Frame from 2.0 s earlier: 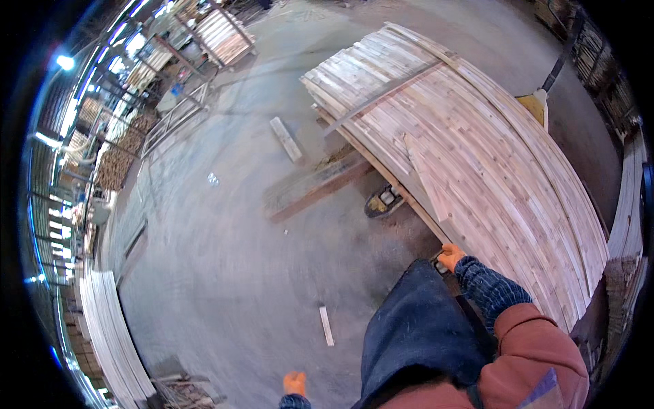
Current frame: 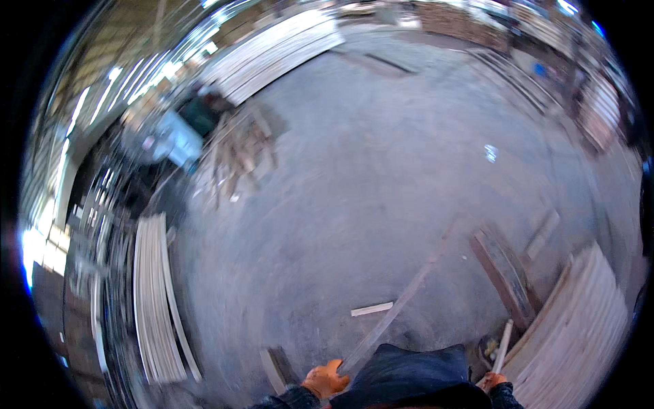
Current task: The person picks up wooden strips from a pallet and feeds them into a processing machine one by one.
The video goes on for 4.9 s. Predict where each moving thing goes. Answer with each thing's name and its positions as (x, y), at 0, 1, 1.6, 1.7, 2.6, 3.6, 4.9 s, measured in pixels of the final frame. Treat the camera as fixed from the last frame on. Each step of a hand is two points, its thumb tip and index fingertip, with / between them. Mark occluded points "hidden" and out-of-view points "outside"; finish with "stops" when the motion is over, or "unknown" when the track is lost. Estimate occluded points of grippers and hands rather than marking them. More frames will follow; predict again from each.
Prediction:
tapered pale wood offcut: (502, 351) (339, 202) hidden hidden (211, 229) (211, 229) hidden
short pale wood piece: (372, 309) (372, 309) (372, 309) (372, 309) (261, 252) hidden hidden
left hand: (346, 373)/(341, 359) (325, 296)/(314, 301) (365, 317)/(367, 327) (362, 306)/(365, 317) (352, 349)/(355, 352) outside outside
right hand: (490, 371)/(483, 374) (355, 215)/(359, 217) (325, 263)/(321, 258) (349, 284)/(346, 281) (273, 251)/(274, 249) (276, 292)/(274, 292) outside

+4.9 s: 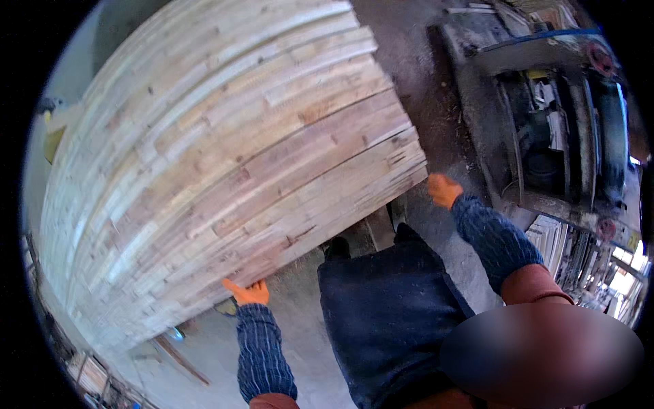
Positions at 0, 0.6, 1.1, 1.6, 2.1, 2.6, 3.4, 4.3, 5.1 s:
bundle of long wooden strips: (240, 271) (201, 310) (197, 336) (251, 347) (413, 301) (499, 253) (551, 223) (553, 212) (550, 242)
left hand: (222, 278)/(241, 268) (231, 283)/(244, 265) (346, 300)/(334, 290) (263, 368)/(237, 335) (292, 368)/(274, 335) (352, 381)/(348, 357) (510, 289)/(535, 254) (447, 308)/(471, 272) (468, 351)/(484, 330)
right hand: (435, 185)/(431, 183) (441, 149)/(432, 157) (291, 304)/(279, 280) (435, 326)/(393, 282) (493, 309)/(461, 286) (548, 262)/(551, 250) (551, 238)/(576, 227) (557, 219)/(575, 199) (569, 235)/(574, 213)

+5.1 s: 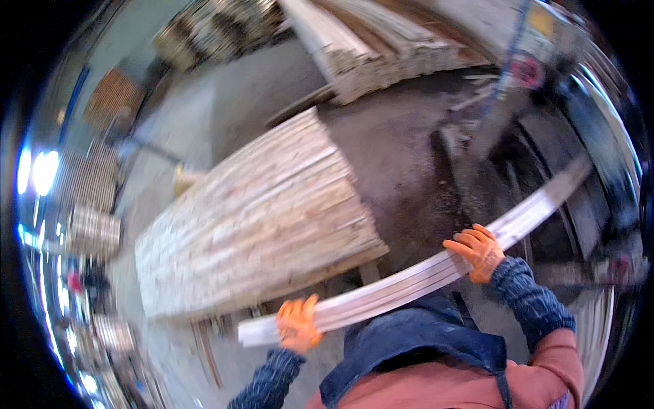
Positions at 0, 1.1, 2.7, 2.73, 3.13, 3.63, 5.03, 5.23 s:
bundle of long wooden strips: (429, 274) (524, 209) hidden hidden hidden hidden hidden hidden
bundle of long wooden strips: hidden (240, 287) (270, 288) (269, 288) (248, 299) (217, 300) (399, 265) (407, 266)
left hand: (324, 329)/(313, 296) (305, 304)/(303, 301) (270, 285)/(284, 283) (269, 285)/(283, 281) (268, 302)/(283, 294) (307, 306)/(310, 300) (400, 287)/(393, 251) (378, 293)/(374, 268)
right hand: (474, 270)/(448, 242) (386, 240)/(390, 234) (404, 255)/(395, 248) (404, 255)/(394, 248) (373, 264)/(387, 255) (290, 306)/(291, 292) (430, 273)/(401, 244) (458, 269)/(427, 242)

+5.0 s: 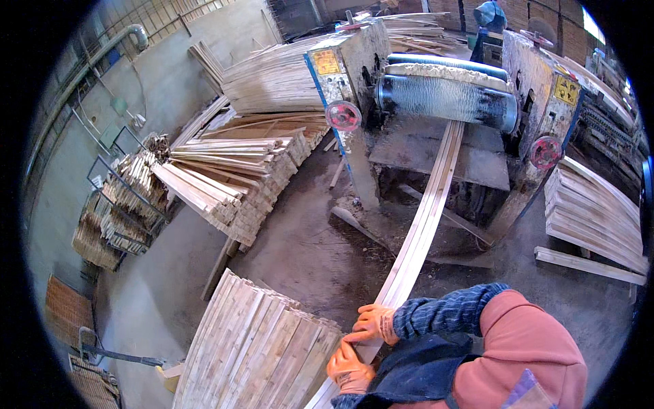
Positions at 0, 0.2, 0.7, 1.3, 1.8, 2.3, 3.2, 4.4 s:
bundle of long wooden strips: (366, 346) (372, 341) (370, 309) (397, 315) (383, 347) (394, 296) hidden hidden
left hand: (374, 361)/(345, 344) (360, 378)/(338, 366) outside/(298, 408) outside outside/(328, 396) (366, 395)/(340, 377) outside outside
right hand: (389, 334)/(345, 335) (408, 312)/(363, 318) (410, 270)/(380, 254) (411, 315)/(369, 323) (410, 321)/(369, 330) (372, 329)/(352, 324) (344, 320)/(348, 316) (356, 324)/(355, 314)

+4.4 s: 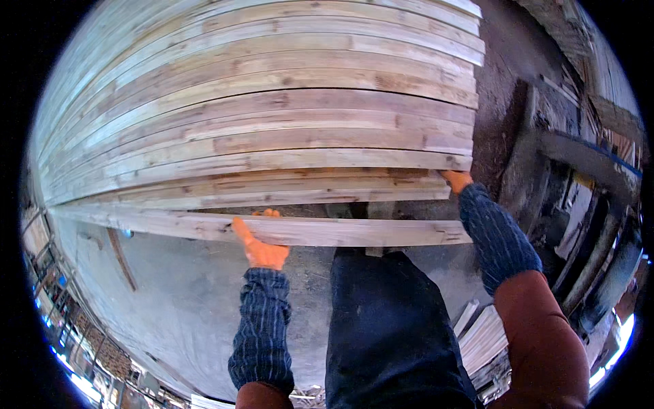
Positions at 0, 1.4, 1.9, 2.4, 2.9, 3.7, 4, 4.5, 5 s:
bundle of long wooden strips: (204, 226) (142, 293) (298, 330) (509, 332) (550, 319) (554, 303) (528, 331) (493, 294) (549, 323)
left hand: (233, 219)/(257, 213) (329, 324)/(342, 303) (269, 336)/(258, 293) (337, 351)/(340, 338) (500, 345)/(533, 325) (456, 370)/(487, 351) (488, 373)/(524, 350) (426, 393)/(448, 383) outside/(450, 405)
right hand: (438, 167)/(444, 154) (307, 328)/(288, 282) (489, 352)/(474, 303) (523, 326)/(537, 302) (543, 316)/(571, 314) (555, 306)/(581, 293) (521, 340)/(537, 343) (557, 325)/(572, 302) (549, 311)/(553, 284)

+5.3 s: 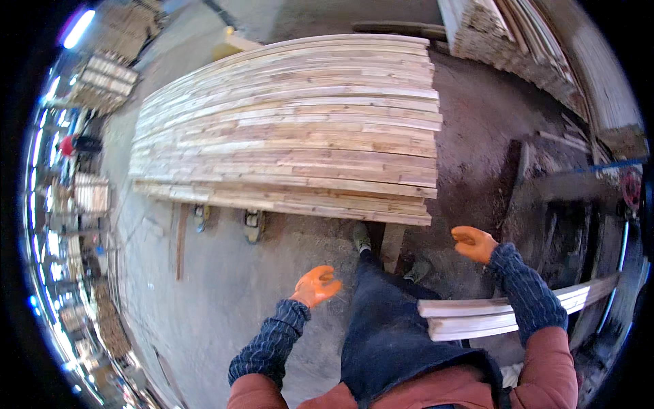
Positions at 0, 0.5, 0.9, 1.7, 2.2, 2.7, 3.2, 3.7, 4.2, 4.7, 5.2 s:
bundle of long wooden strips: hidden (289, 173) (289, 173) (289, 175) (281, 177) (241, 189) (267, 196) (428, 287) (489, 296) (493, 295) (489, 325)
left hand: (339, 283)/(333, 268) (297, 194)/(303, 199) (288, 179)/(304, 185) (286, 184)/(301, 192) (279, 193)/(296, 197) (360, 262)/(364, 259) (272, 234)/(283, 206) (317, 269)/(318, 244) (438, 295)/(449, 270) (367, 295)/(375, 263) (419, 315)/(431, 282)
right hand: (457, 249)/(456, 231) (435, 189)/(447, 192) (442, 187)/(442, 194) (432, 206)/(435, 202) (432, 218)/(443, 221) (297, 235)/(301, 216) (458, 298)/(453, 257) (509, 321)/(512, 283) (496, 303)/(513, 277) (521, 304)/(530, 274) (500, 314)/(503, 290)

